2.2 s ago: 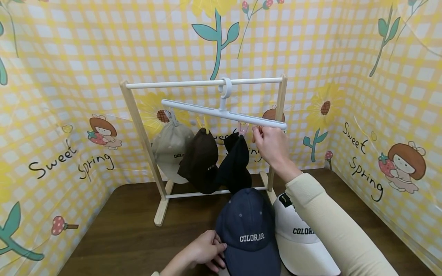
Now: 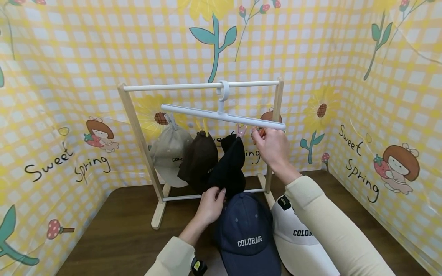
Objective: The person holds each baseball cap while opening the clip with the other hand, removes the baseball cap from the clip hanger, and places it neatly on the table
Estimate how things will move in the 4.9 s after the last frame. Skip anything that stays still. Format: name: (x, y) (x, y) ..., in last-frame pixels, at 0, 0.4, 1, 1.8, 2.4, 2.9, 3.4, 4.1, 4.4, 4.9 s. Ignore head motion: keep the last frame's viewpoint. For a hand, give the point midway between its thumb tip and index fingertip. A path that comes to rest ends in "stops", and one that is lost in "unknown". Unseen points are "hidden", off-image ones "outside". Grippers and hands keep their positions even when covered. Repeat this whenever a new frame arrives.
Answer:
black baseball cap: (229, 167) (228, 166) (230, 166) (229, 166) (224, 164) (222, 166) (221, 167) (230, 175) (234, 178) (236, 177)
left hand: (218, 193) (216, 192) (218, 191) (218, 193) (211, 190) (209, 189) (208, 190) (214, 199) stops
right hand: (246, 136) (249, 138) (243, 138) (234, 134) stops

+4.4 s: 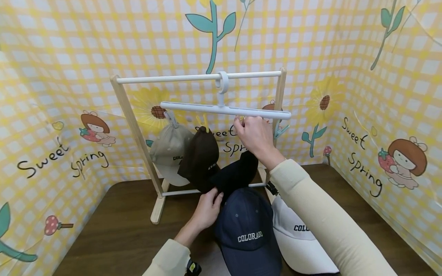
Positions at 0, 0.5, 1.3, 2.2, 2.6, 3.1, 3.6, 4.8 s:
white clip hanger: (224, 110) (225, 110) (224, 110) (224, 110) (224, 110) (225, 110) (225, 109) (235, 108)
left hand: (216, 196) (215, 196) (216, 192) (215, 187) (214, 190) (201, 192) (198, 183) (201, 185)

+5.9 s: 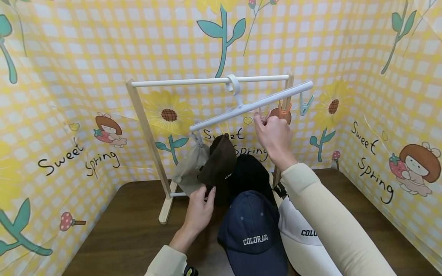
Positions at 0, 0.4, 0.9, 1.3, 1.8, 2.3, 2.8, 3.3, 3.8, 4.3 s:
brown baseball cap: (219, 163) (219, 165) (219, 167) (216, 166) (214, 172) (212, 183) (204, 193) (200, 205) stops
beige baseball cap: (189, 169) (189, 169) (189, 169) (189, 169) (189, 169) (189, 169) (189, 169) (184, 169) (181, 163) (170, 156)
left hand: (206, 192) (206, 193) (207, 193) (205, 192) (203, 193) (197, 203) (191, 205) (170, 190) (170, 178) (159, 178)
right hand: (253, 122) (232, 138) (215, 134) (215, 132) (218, 131) (218, 132) (216, 133) (213, 134) (216, 132) (186, 131)

